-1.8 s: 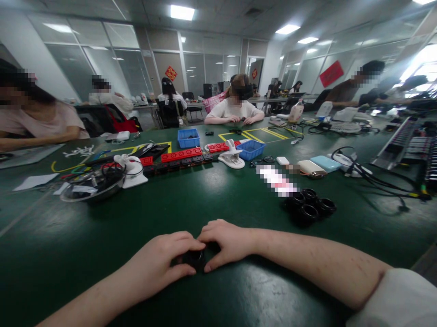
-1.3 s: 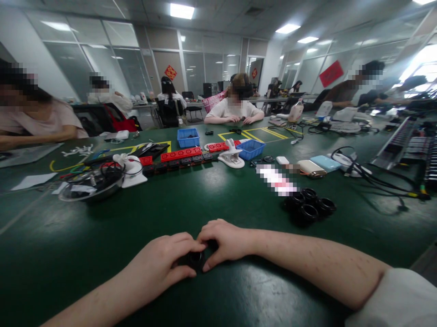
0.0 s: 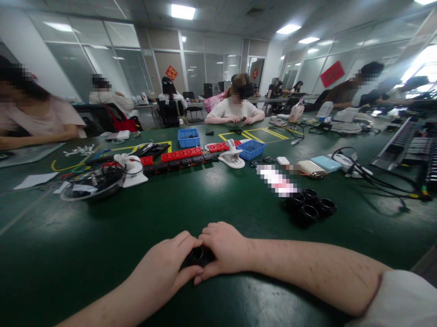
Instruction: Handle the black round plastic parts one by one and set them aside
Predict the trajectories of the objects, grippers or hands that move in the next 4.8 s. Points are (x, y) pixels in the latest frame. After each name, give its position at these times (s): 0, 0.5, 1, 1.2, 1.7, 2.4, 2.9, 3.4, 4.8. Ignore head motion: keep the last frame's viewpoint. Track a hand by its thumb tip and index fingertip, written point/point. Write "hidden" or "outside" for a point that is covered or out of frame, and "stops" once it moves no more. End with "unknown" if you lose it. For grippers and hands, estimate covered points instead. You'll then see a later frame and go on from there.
black threaded plastic fitting: (198, 257) (196, 262) (195, 256) (192, 257) (192, 258) (187, 255) (193, 261) (189, 251) (187, 261)
black plastic ring nut: (206, 255) (205, 255) (203, 254) (202, 255) (201, 251) (194, 252) (201, 257) (195, 249) (195, 258)
left hand: (195, 266)/(201, 251) (188, 272)/(207, 255) (195, 269)/(195, 251) (197, 281)/(197, 244) (185, 268)/(200, 253) (183, 272)/(194, 239) (185, 270)/(198, 259) (203, 255)/(183, 247) (182, 272)/(199, 254)
right hand: (194, 285)/(202, 252) (206, 271)/(198, 255) (190, 283)/(199, 254) (195, 286)/(194, 250) (200, 271)/(197, 258) (195, 276)/(190, 244) (197, 278)/(190, 260) (180, 287)/(188, 250) (198, 281)/(186, 259)

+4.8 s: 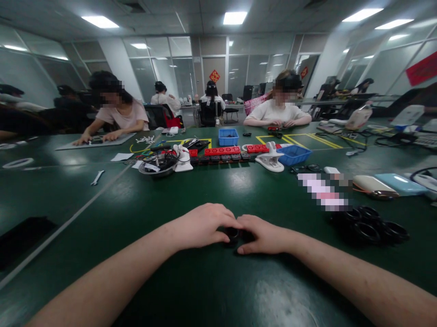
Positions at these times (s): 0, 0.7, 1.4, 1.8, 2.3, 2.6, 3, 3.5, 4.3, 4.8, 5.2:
black threaded plastic fitting: (233, 235) (234, 231) (234, 232) (232, 228) (233, 231) (234, 226) (234, 229) (238, 229) (236, 232) stops
left hand: (231, 241)/(246, 232) (247, 237)/(229, 225) (236, 241)/(236, 229) (243, 242)/(233, 222) (231, 234)/(237, 226) (241, 231)/(227, 222) (231, 234)/(242, 221) (245, 234)/(233, 227) (240, 243)/(237, 229) (238, 245)/(236, 222) (233, 242)/(242, 231)
right hand: (240, 254)/(230, 235) (227, 254)/(228, 229) (233, 251)/(231, 234) (229, 253)/(229, 222) (233, 247)/(232, 230) (229, 240)/(237, 232) (234, 245)/(228, 222) (233, 244)/(234, 229) (236, 251)/(232, 233) (233, 259)/(230, 228) (237, 246)/(231, 235)

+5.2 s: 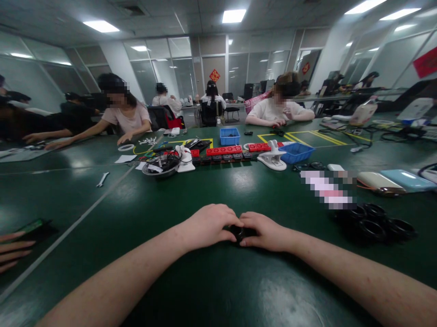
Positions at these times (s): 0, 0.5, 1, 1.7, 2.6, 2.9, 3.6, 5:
black threaded plastic fitting: (237, 233) (238, 230) (238, 235) (238, 231) (232, 236) (231, 231) (222, 234) hidden
black plastic ring nut: (244, 233) (244, 233) (246, 232) (246, 234) (250, 214) (251, 216) (255, 215) (255, 215)
left hand: (236, 241)/(244, 230) (251, 241)/(230, 226) (234, 237)/(250, 231) (249, 241)/(231, 226) (239, 251)/(235, 232) (233, 254)/(230, 204) (226, 252)/(227, 206) unknown
right hand: (240, 245)/(234, 234) (233, 248)/(239, 234) (242, 245)/(234, 234) (234, 253)/(236, 232) (243, 221)/(239, 206) (247, 221)/(249, 216) (225, 243)/(218, 223) (319, 249)/(317, 226)

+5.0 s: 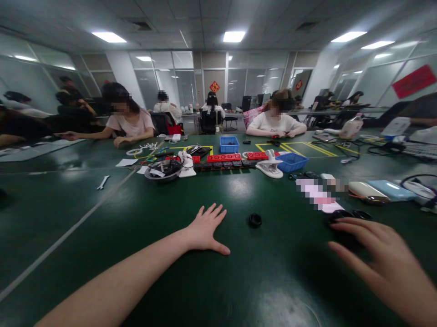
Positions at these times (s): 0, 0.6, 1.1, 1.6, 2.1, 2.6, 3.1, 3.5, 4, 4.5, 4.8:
black threaded plastic fitting: hidden (395, 275) (395, 275) (395, 275) (395, 272) (387, 259) stops
black plastic ring nut: (255, 221) (263, 241) (309, 249) (356, 258) (402, 266) (393, 253) stops
black round plastic fitting with ring: (339, 217) (339, 217) (339, 217) (339, 217) (339, 217) (339, 217) (339, 217) (346, 219) (303, 214) (233, 217) (232, 220)
right hand: (314, 249)/(312, 229) (270, 245)/(256, 231) unknown

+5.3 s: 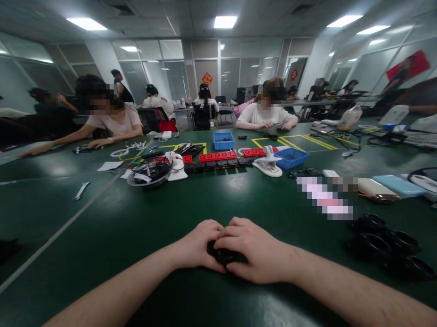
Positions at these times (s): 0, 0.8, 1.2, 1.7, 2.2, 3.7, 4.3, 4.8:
black round plastic fitting with ring: (223, 253) (224, 250) (223, 255) (225, 248) (223, 257) (237, 254) (234, 249) (236, 255)
left hand: (226, 272)/(230, 249) (227, 264)/(232, 242) (228, 269)/(234, 244) (229, 267)/(231, 241) (229, 273)/(226, 255) (228, 269)/(249, 252) (235, 265)/(242, 234) (230, 266)/(247, 252)
right hand: (229, 268)/(217, 256) (228, 259)/(219, 251) (233, 285)/(225, 285) (219, 262)/(223, 242) (235, 269)/(227, 273) (243, 269)/(226, 250) (238, 270)/(223, 235) (237, 271)/(229, 248)

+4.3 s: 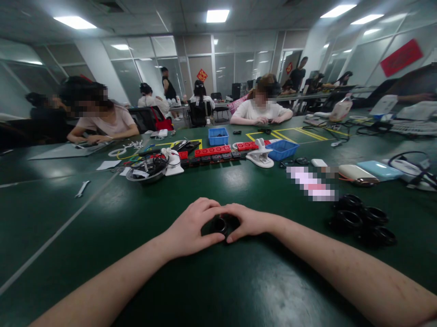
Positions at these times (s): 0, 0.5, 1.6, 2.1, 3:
black round plastic fitting with ring: (223, 225) (225, 231) (218, 227) (225, 236) (222, 235)
left hand: (223, 237)/(230, 212) (220, 240)/(234, 227) (223, 234)/(216, 223) (223, 251)/(236, 227) (223, 240)/(234, 223)
right hand: (228, 244)/(215, 217) (227, 245)/(221, 228) (215, 247)/(223, 230) (234, 251)/(219, 235) (229, 261)/(211, 229)

